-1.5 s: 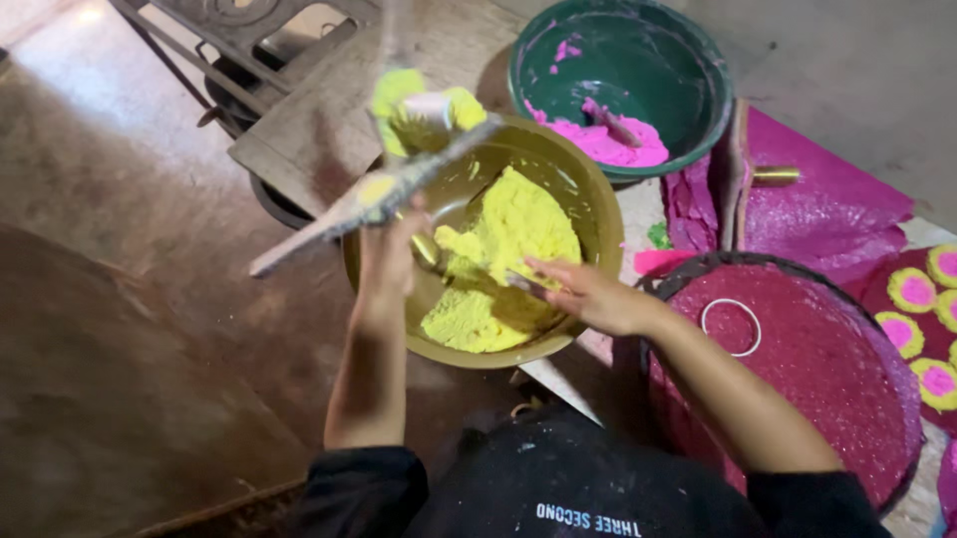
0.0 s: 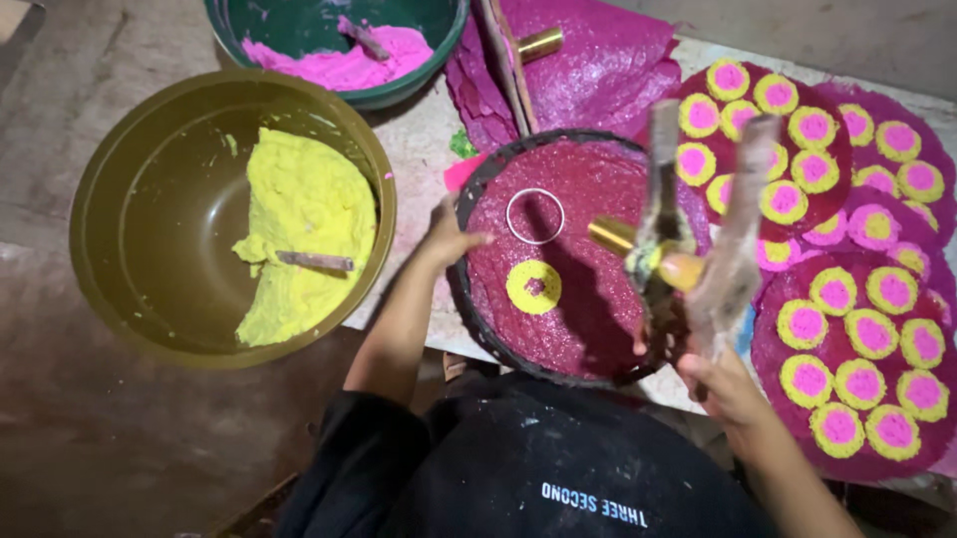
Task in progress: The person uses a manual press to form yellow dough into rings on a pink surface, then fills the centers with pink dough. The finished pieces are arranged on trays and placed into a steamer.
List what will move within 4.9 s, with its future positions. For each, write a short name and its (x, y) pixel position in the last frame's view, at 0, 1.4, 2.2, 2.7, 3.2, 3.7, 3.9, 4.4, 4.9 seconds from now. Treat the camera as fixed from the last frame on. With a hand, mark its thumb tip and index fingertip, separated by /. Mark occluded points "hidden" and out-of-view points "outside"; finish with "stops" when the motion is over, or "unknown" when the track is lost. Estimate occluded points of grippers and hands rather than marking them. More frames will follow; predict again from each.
wooden dough press with brass nozzle: (691, 269) (596, 300) (585, 255) (555, 262) (701, 281) (763, 306) (762, 315) (754, 302) (656, 276)
white plastic ring mold: (535, 215) (535, 215) (535, 215) (535, 215) (546, 277) (538, 222) (537, 221) (541, 258) (543, 266)
round black tray with pink liner: (576, 257) (598, 240) (598, 240) (598, 240) (598, 240) (598, 240) (607, 253) stops
left hand: (492, 241)/(460, 192) (486, 206)/(541, 176) (476, 188)/(498, 184) (448, 182)/(475, 188) (543, 318)/(546, 232) (535, 255)/(520, 180) (487, 222)/(488, 178) (537, 288)/(540, 283) (553, 256)/(543, 210)
right hand: (684, 362)/(662, 301) (669, 310)/(628, 355) (627, 272)/(644, 315) (597, 284)/(604, 324) (773, 319)/(698, 346) (822, 372)/(706, 356) (821, 377)/(706, 358) (806, 362)/(700, 346) (725, 307)/(656, 333)

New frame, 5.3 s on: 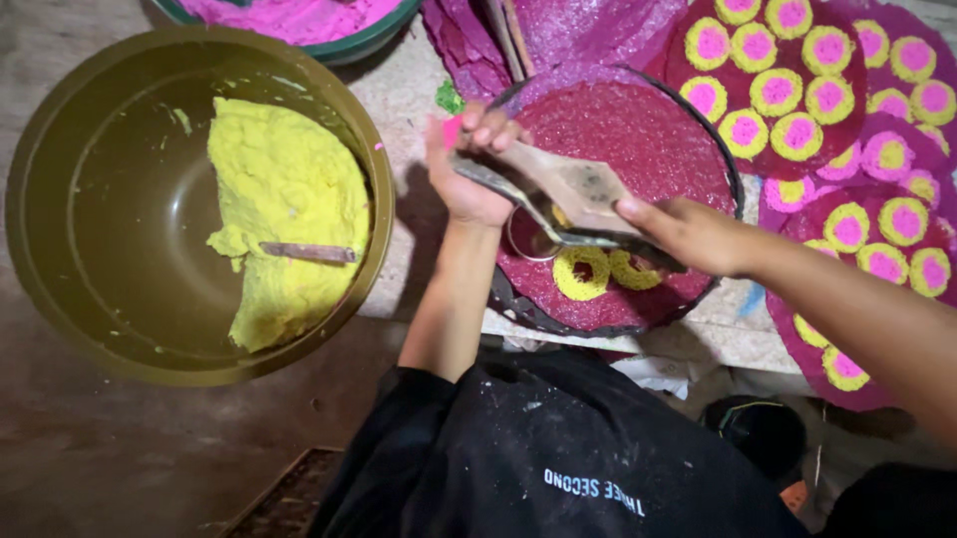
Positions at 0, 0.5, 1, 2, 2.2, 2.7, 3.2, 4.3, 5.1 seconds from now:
wooden dough press with brass nozzle: (577, 200) (574, 195) (555, 205) (786, 251) (658, 277) (585, 519) (249, 514) (38, 398) outside
white plastic ring mold: (535, 232) (535, 232) (535, 232) (561, 154) (539, 181) stops
flat dough spatula: (308, 253) (308, 253) (308, 253) (308, 253) (308, 253) (308, 253) (308, 253) hidden (216, 303)
left hand: (427, 117)/(468, 130) (449, 131)/(469, 145) (435, 127)/(455, 145) (569, 196)/(559, 96) (589, 283)/(617, 202) (545, 517)/(556, 483) (270, 519)/(275, 484) (75, 371)/(10, 374) outside
right hand: (624, 205)/(647, 254) (609, 207)/(626, 224) (592, 217)/(613, 247) (827, 318)/(734, 310) (697, 354)/(691, 345) outside/(679, 497) (463, 452)/(428, 422) (239, 237)/(248, 228) (250, 306)/(216, 303)

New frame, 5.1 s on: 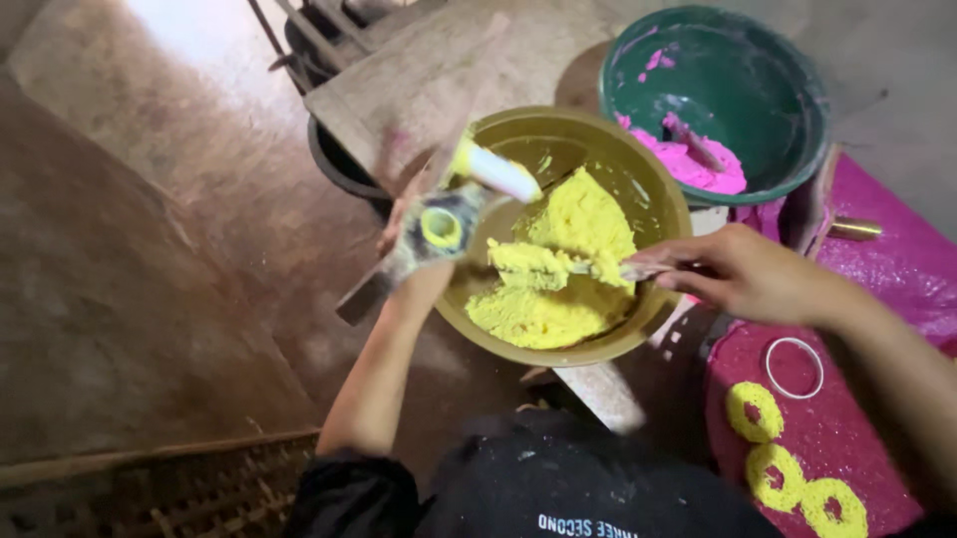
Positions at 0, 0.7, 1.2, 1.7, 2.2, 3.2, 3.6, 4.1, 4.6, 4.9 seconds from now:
wooden dough press with brass nozzle: (446, 212) (520, 237) (548, 250) (564, 292) (561, 288) (519, 208) (520, 202) (603, 255) (757, 479) (795, 480)
flat dough spatula: (598, 269) (653, 267) (672, 280) (648, 323) (641, 324) (594, 311) (590, 284) stops
left hand: (467, 213)/(435, 180) (541, 261)/(530, 227) (554, 287)/(558, 255) (572, 303)/(573, 280) (586, 296)/(595, 256) (531, 230)/(519, 182) (528, 225)/(525, 177) (583, 321)/(611, 281) (717, 483)/(732, 437) (750, 509)/(778, 477)
right hand: (652, 285)/(620, 269) (748, 302)/(731, 291) (813, 312)/(767, 290) (679, 343)/(657, 320) (660, 326)/(643, 297) (608, 335)/(602, 293) (607, 311)/(599, 274) (714, 292)/(747, 197) outside/(868, 530) outside/(953, 488)

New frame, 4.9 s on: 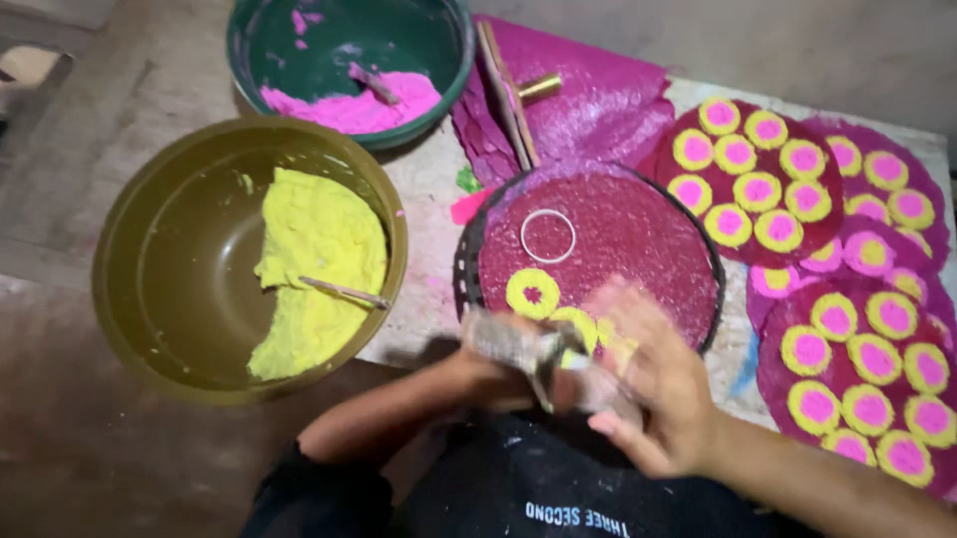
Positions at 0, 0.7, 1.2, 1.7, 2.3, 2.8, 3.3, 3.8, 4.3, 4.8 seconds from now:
wooden dough press with brass nozzle: (565, 371) (711, 292) (693, 287) (629, 298) (601, 277) (557, 280) (550, 262) (651, 292) (754, 318) (760, 319)
white plastic ring mold: (547, 236) (547, 236) (533, 282) (533, 292) (533, 292) (533, 292) (533, 292) (533, 292) (550, 257) (526, 244)
left hand: (564, 406)/(572, 362) (505, 285)/(493, 251) (512, 338)/(509, 289) (537, 291)/(532, 246) (492, 201)/(507, 189) (452, 214)/(471, 209) (449, 184)/(472, 189) (549, 267)/(536, 223) (552, 292)/(543, 214) (484, 295)/(470, 259)
right hand: (608, 415)/(629, 322) (705, 395)/(666, 335) (686, 384)/(655, 324) (686, 364)/(618, 339) (662, 287)/(650, 333) (600, 287)/(611, 352) (588, 284)/(595, 315) (724, 309)/(689, 361) (814, 382)/(702, 366) (813, 380)/(707, 362)

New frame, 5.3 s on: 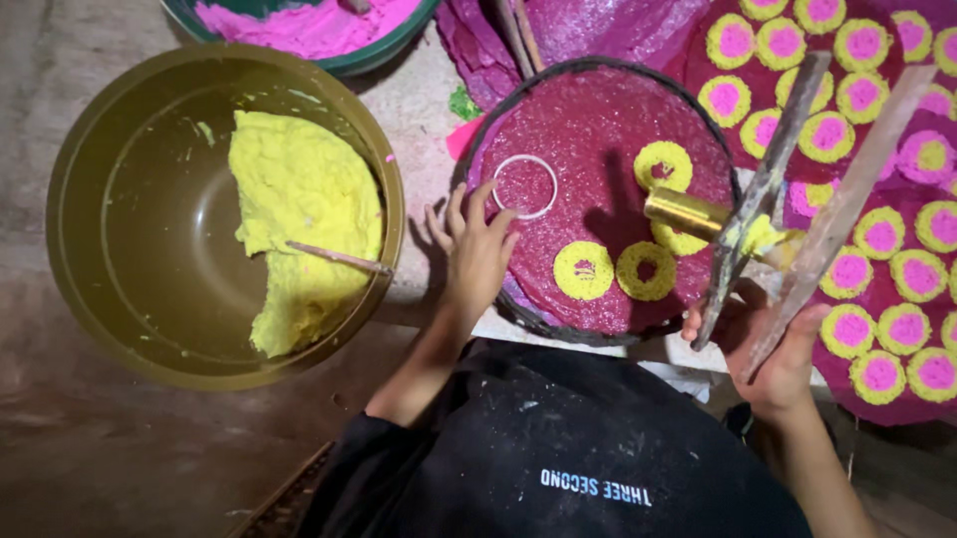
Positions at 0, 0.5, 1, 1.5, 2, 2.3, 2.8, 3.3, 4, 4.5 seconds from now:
wooden dough press with brass nozzle: (775, 239) (769, 244) (589, 243) (552, 200) (612, 186) (629, 207) (622, 242) (671, 257) (716, 263) (576, 264)
white plastic ring mold: (525, 187) (534, 221) (530, 218) (530, 218) (530, 218) (530, 218) (530, 218) (524, 276) (516, 272) (516, 272)
round black tray with pink liner: (595, 200) (595, 200) (595, 200) (595, 200) (591, 193) (600, 201) (581, 226) stops
small scrap of yellow dough: hidden hidden hidden hidden (549, 230) (549, 230) (549, 230) (527, 285) (419, 219) hidden
left hand: (515, 235)/(515, 217) (525, 258)/(530, 254) (432, 135)/(499, 117) (404, 121)/(441, 131) (509, 150)/(482, 125) (493, 227)/(491, 202) (465, 254)/(428, 210) (518, 282)/(509, 275) (427, 232)/(404, 211) (401, 175)/(486, 142)
right hand: (832, 311)/(710, 288) (828, 317)/(705, 295) (648, 244)/(630, 304) (595, 199)/(622, 258) (672, 198)/(660, 255) (691, 234)/(658, 283) (688, 276)/(639, 314) (737, 324)/(646, 311) (772, 335)/(668, 304) (641, 252)/(628, 314)

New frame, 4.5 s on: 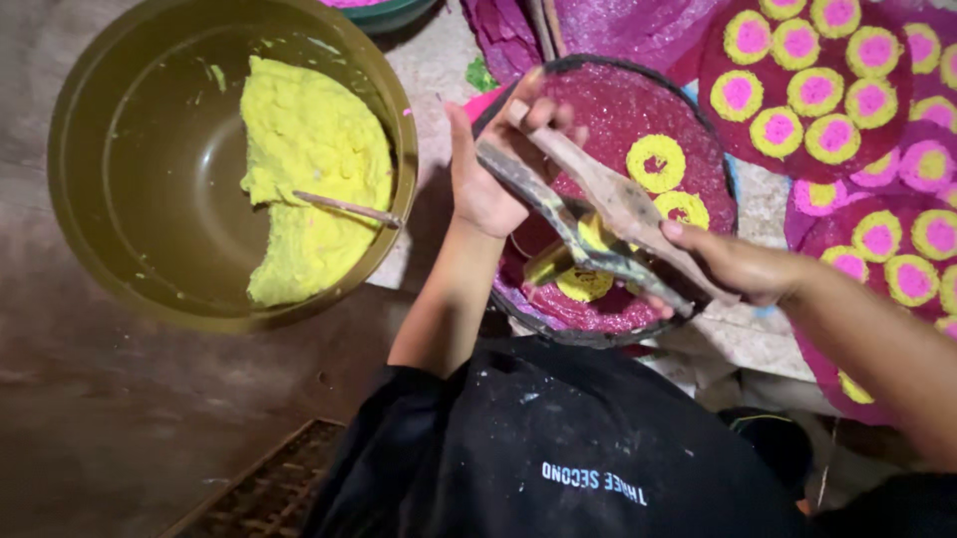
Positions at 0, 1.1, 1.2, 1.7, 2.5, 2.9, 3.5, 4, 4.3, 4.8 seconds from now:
wooden dough press with brass nozzle: (604, 224) (546, 190) (547, 198) (633, 155) (830, 252) (633, 328) (476, 482) (241, 340) (56, 304) (207, 251)
white plastic ring mold: (535, 233) (535, 233) (535, 233) (535, 233) (600, 200) (618, 228) stops
flat dough spatula: (347, 208) (347, 208) (347, 208) (347, 208) (347, 208) (347, 208) (347, 208) (325, 212) (312, 214) (261, 212)
left hand: (444, 109)/(536, 82) (422, 113)/(448, 133) (420, 120)/(444, 138) (503, 125)/(529, 115) (587, 238)/(617, 137) (636, 338)/(651, 286) (430, 458)/(449, 432) (205, 412)/(262, 356) (123, 293)/(53, 266) (225, 269)/(145, 213)
right hand: (665, 222)/(642, 287) (593, 199)/(608, 223) (591, 208)/(612, 241) (689, 181)/(692, 202) (862, 322)/(770, 300) (694, 398)/(713, 338) outside/(565, 479) (359, 148)/(316, 158) (334, 224)/(353, 176) (354, 191)/(291, 177)

